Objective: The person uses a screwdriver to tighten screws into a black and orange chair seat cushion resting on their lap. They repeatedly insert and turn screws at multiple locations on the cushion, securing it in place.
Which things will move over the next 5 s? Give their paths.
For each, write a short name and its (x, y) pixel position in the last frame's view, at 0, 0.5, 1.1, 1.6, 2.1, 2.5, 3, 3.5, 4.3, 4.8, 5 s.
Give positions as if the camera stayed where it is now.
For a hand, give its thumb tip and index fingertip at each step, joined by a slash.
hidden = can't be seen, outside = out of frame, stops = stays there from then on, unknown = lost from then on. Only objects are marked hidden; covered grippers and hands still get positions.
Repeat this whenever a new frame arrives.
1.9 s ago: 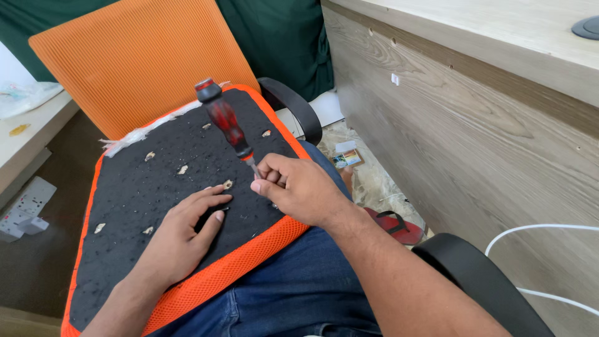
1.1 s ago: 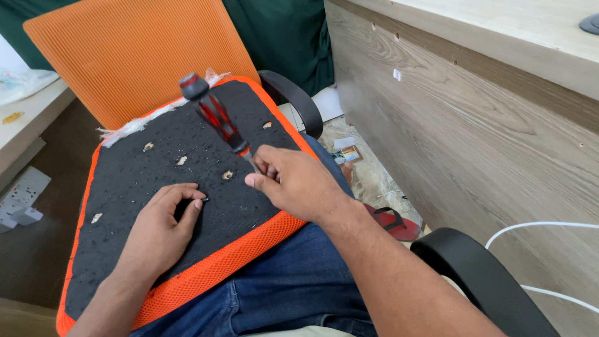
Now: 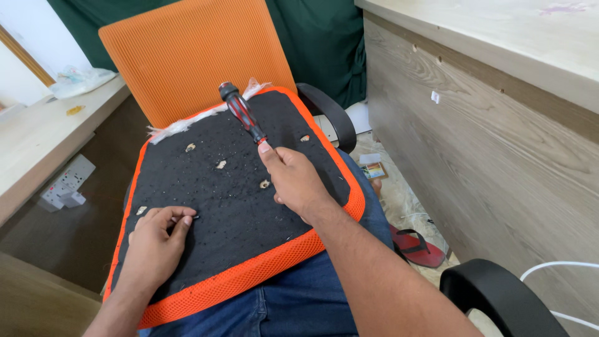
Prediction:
red and black screwdriver: (256, 133) (254, 139) (247, 140) (172, 144) (162, 165) (160, 166) (160, 171) (164, 167) (181, 156) (190, 158) (188, 164)
small dark screw: (196, 216) (178, 220) (185, 216) (183, 214) (181, 215) (179, 215) (179, 216) (179, 217) (184, 219) stops
left hand: (189, 219)/(191, 215) (172, 222)/(171, 214) (184, 221)/(185, 212) (182, 219)/(174, 205) (179, 221)/(163, 200) (180, 221)/(167, 199) (183, 220)/(177, 205) (182, 223)/(184, 217) (181, 223)/(187, 213) (186, 220)/(187, 211) (180, 221)/(188, 209)
right hand: (261, 142)/(271, 174) (269, 146)/(273, 175) (262, 148)/(267, 177) (162, 169)/(160, 177) (166, 191)/(165, 197) (165, 195)/(159, 192) (165, 199)/(160, 191) (168, 198)/(164, 192) (185, 188)/(182, 184) (200, 179)/(199, 185) (197, 180)/(200, 191)

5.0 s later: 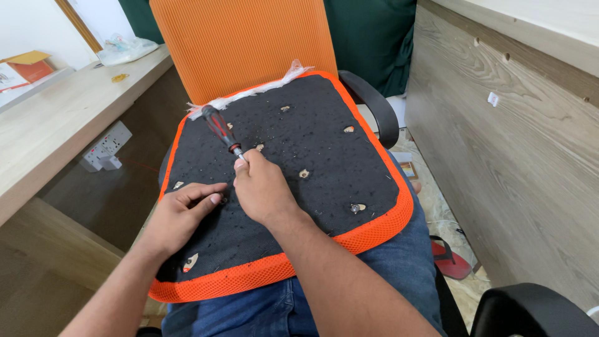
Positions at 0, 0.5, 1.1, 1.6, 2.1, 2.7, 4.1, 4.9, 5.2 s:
red and black screwdriver: (231, 143) (234, 162) (228, 166) (225, 172) (223, 170) (227, 147) (273, 135) stops
left hand: (218, 199)/(225, 188) (217, 199)/(220, 190) (210, 203)/(207, 180) (221, 197)/(216, 196) (218, 198)/(221, 192) (218, 200)/(223, 189) (223, 198)/(222, 194) (224, 198)/(215, 190) (222, 201)/(223, 194)
right hand: (239, 161)/(240, 171) (249, 189)/(253, 169) (222, 198)/(221, 197) (232, 200)/(218, 187) (242, 195)/(234, 172) (248, 168)/(247, 165) (264, 157)/(258, 157) stops

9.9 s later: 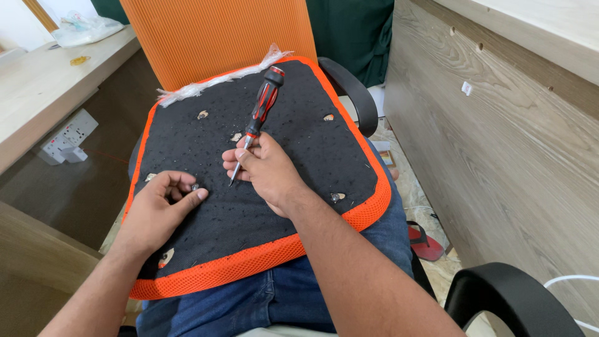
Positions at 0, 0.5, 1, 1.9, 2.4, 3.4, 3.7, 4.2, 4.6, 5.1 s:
left hand: (202, 195)/(194, 186) (199, 195)/(195, 186) (197, 193)/(205, 184) (204, 192)/(193, 190) (201, 188)/(194, 189) (203, 188)/(199, 189) (203, 186)/(190, 189) (204, 190)/(193, 183) (199, 193)/(205, 181) (200, 190)/(200, 180)

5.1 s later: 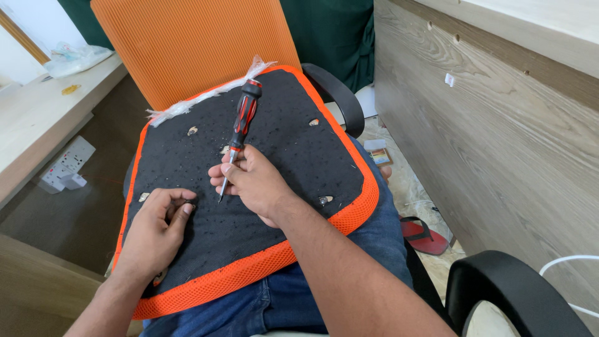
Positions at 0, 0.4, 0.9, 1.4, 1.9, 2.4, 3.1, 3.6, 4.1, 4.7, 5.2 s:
left hand: (190, 207)/(190, 197) (194, 210)/(183, 192) (192, 209)/(183, 193) (199, 205)/(189, 197) (195, 200)/(187, 187) (190, 198)/(187, 186) (198, 201)/(199, 185) (200, 201)/(189, 206) (197, 206)/(187, 206) (190, 211)/(192, 197) (196, 207)/(183, 203)

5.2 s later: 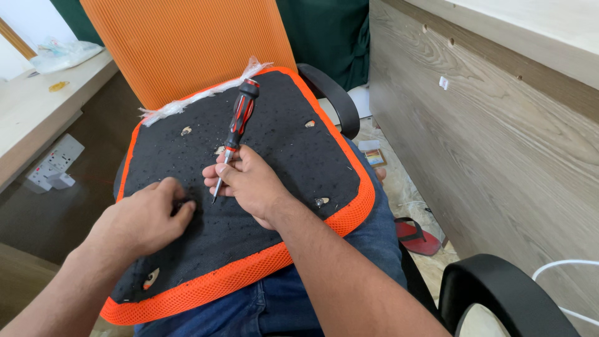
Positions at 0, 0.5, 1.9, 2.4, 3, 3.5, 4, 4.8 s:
red and black screwdriver: (233, 139) (234, 139) (231, 140) (230, 137) (178, 146) (154, 152) (146, 158) (149, 163)
left hand: (188, 207)/(175, 202) (189, 201)/(177, 197) (175, 215)/(188, 200) (172, 214)/(176, 191) (168, 213)/(176, 206) (172, 213)/(172, 206) (172, 212)/(171, 206) (173, 212)/(168, 210)
right hand: (220, 162)/(215, 160) (221, 162)/(216, 160) (220, 164)/(215, 161) (218, 163)/(214, 159) (171, 175)/(169, 169) (157, 184)/(157, 173) (158, 189)/(149, 176) (159, 195)/(164, 193)

